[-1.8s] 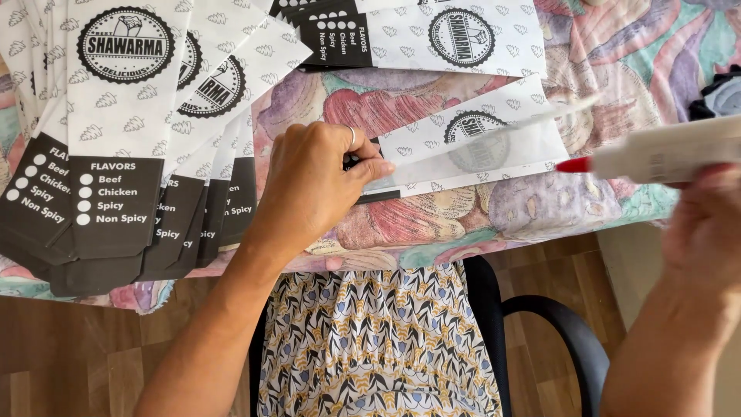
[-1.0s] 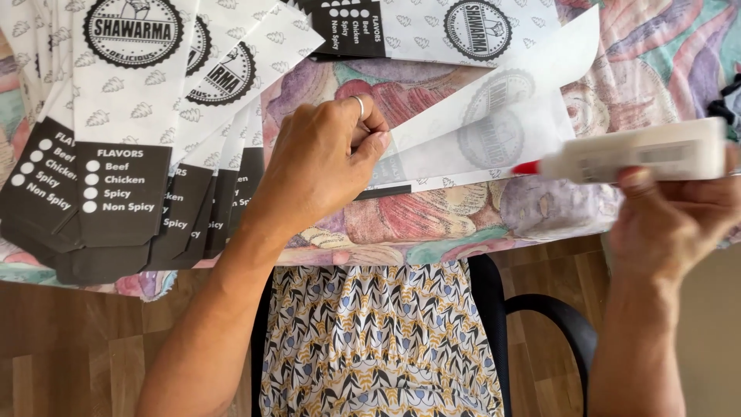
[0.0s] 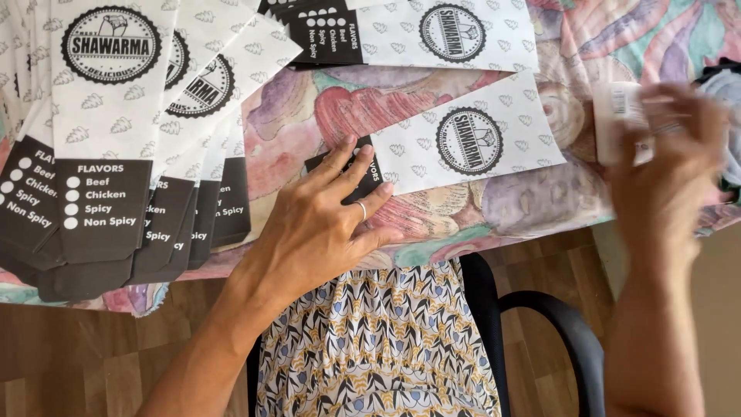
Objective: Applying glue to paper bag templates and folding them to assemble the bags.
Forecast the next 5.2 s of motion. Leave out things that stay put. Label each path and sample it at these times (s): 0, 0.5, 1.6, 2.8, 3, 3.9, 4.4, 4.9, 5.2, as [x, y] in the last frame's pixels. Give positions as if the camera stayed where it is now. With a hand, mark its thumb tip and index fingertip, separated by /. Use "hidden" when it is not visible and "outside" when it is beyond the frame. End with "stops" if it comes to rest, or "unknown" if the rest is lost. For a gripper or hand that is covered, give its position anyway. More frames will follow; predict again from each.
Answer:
white glue bottle with red tip: [623, 125] [625, 107] [631, 141] [651, 133] [543, 147] [629, 107] [620, 111] [608, 116] [608, 116]
shawarma paper bag: [446, 145] [437, 157] [203, 129] stops
shawarma paper bag: [426, 35] [426, 35] [445, 134] [445, 125] [444, 123] [447, 143] [425, 159] [121, 97] [127, 112]
shawarma paper bag: hidden hidden [415, 11] [415, 11] [415, 11] [415, 11] [415, 11] [430, 74] [433, 143]
left hand: [398, 238]/[387, 189] [387, 257]/[380, 209] [377, 192]/[371, 187] [354, 142]/[350, 144] [353, 142]/[350, 145] [396, 242]/[390, 188] [375, 256]/[371, 223] [98, 153]/[50, 132] [343, 194]/[352, 169]
right hand: [616, 130]/[628, 103] [555, 148]/[559, 110] [621, 143]/[649, 113] [649, 142]/[681, 127] [541, 165]/[591, 141] [569, 149]/[567, 108] [530, 103]/[536, 64] [495, 105]/[443, 99] [593, 131]/[597, 109]

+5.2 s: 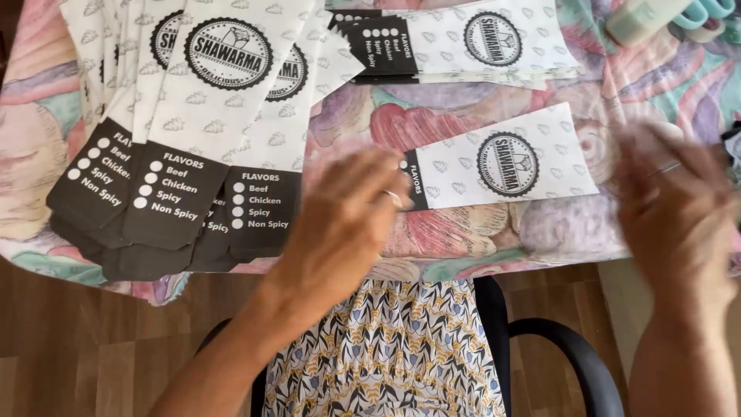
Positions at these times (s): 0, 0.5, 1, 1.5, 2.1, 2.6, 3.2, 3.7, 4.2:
white glue bottle with red tip: [660, 151] [733, 184] [723, 196] [699, 205] [666, 192] [648, 190] [468, 261] [593, 243] [651, 184]
shawarma paper bag: [484, 168] [491, 168] [488, 167] [494, 160] [497, 155] [492, 160] [506, 164] [486, 170] [464, 175]
left hand: [387, 206]/[400, 184] [402, 200]/[402, 209] [421, 207]/[402, 211] [431, 196]/[419, 184] [414, 161]/[408, 169] [415, 166]/[409, 173] [421, 209]/[420, 191] [415, 252]/[418, 210] [371, 226]/[366, 211]
right hand: [623, 171]/[629, 151] [740, 182]/outside outside [699, 216]/[732, 196] [645, 204]/[704, 195] [629, 203]/[688, 189] [479, 264]/[448, 197] [609, 248]/[589, 197] [656, 167]/[708, 132]

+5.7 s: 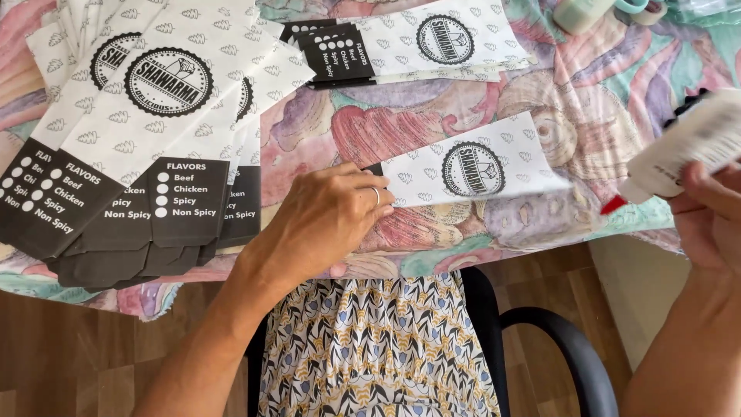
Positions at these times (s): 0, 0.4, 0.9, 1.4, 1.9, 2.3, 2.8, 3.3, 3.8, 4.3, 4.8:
white glue bottle with red tip: [683, 148] [656, 189] [562, 191] [634, 189] [413, 194] [555, 195] [608, 212] [621, 178] [621, 178] [633, 178] [653, 154]
shawarma paper bag: [452, 171] [451, 167] [452, 158] [445, 161] [449, 140] [446, 175] [447, 173] [262, 113] [162, 111] stops
shawarma paper bag: [419, 44] [419, 44] [419, 44] [419, 44] [419, 44] [419, 44] [419, 44] [419, 44] [436, 133] [449, 153] [454, 139]
left hand: [386, 211]/[378, 212] [391, 196]/[384, 190] [376, 166]/[370, 171] [369, 163]/[360, 171] [371, 173]/[371, 168] [389, 250]/[393, 209] [391, 248]/[393, 214] [201, 170]/[180, 145] [327, 181]/[332, 156] [375, 188]/[379, 177] [384, 168]/[380, 164]
right hand: [684, 163]/[689, 137] [684, 198]/[704, 169] [565, 209]/[594, 198] [631, 198]/[672, 199] [421, 213]/[442, 186] [574, 179]/[552, 162] [628, 196]/[605, 171] [567, 102]/[563, 66] [487, 168]/[453, 141] [638, 174]/[654, 157] [695, 161]/[725, 122]

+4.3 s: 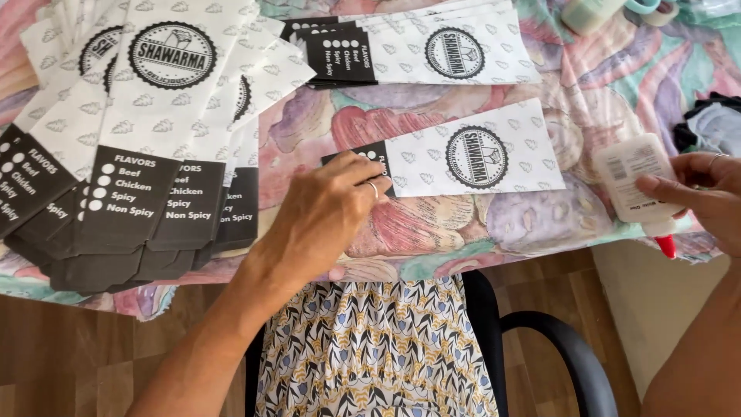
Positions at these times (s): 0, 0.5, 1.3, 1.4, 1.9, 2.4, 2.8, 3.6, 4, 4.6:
white glue bottle with red tip: [639, 185] [661, 163] [655, 173] [668, 177] [438, 171] [470, 232] [646, 183] [639, 170] [662, 175] [510, 182]
shawarma paper bag: [452, 160] [457, 145] [453, 144] [455, 144] [461, 128] [455, 155] [448, 177] [178, 131] stops
shawarma paper bag: [428, 54] [428, 54] [428, 54] [428, 54] [428, 54] [428, 54] [428, 54] [449, 159] [460, 165] [470, 146]
left hand: [375, 193]/[379, 182] [384, 172]/[380, 168] [377, 156]/[373, 158] [377, 156]/[373, 158] [376, 155]/[375, 154] [392, 225]/[382, 201] [386, 252]/[383, 222] [339, 196]/[348, 181] [384, 210]/[385, 195] [376, 157]/[373, 157]
right hand: [645, 181]/[661, 164] [705, 171]/[737, 131] [652, 182]/[692, 180] [668, 180]/[702, 173] [440, 191]/[465, 168] [490, 230]/[466, 182] [642, 168]/[643, 175] [479, 203]/[468, 164] [646, 181]/[680, 145] [511, 205]/[540, 173]

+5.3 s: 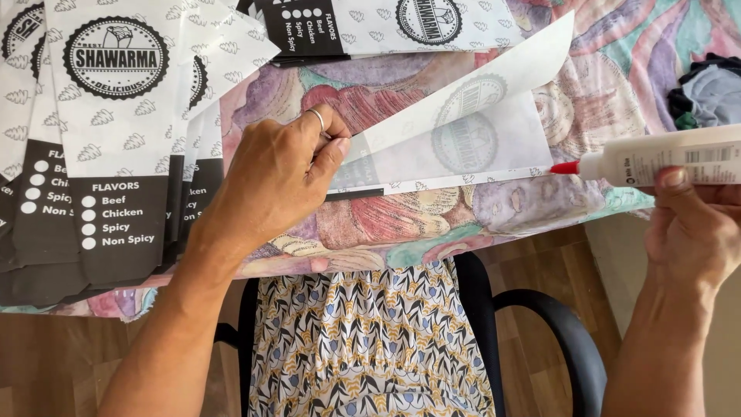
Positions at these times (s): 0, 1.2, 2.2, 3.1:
white glue bottle with red tip: [666, 160] [622, 123] stops
shawarma paper bag: [442, 137] [429, 142] [425, 132] [422, 134]
left hand: [342, 145]/[337, 150] [353, 209]/[359, 191] [360, 219]/[355, 195] [385, 180]/[340, 128]
right hand: [665, 169]/[698, 149] [556, 153]/[557, 148] [446, 162]/[436, 136] [478, 155]/[482, 70]

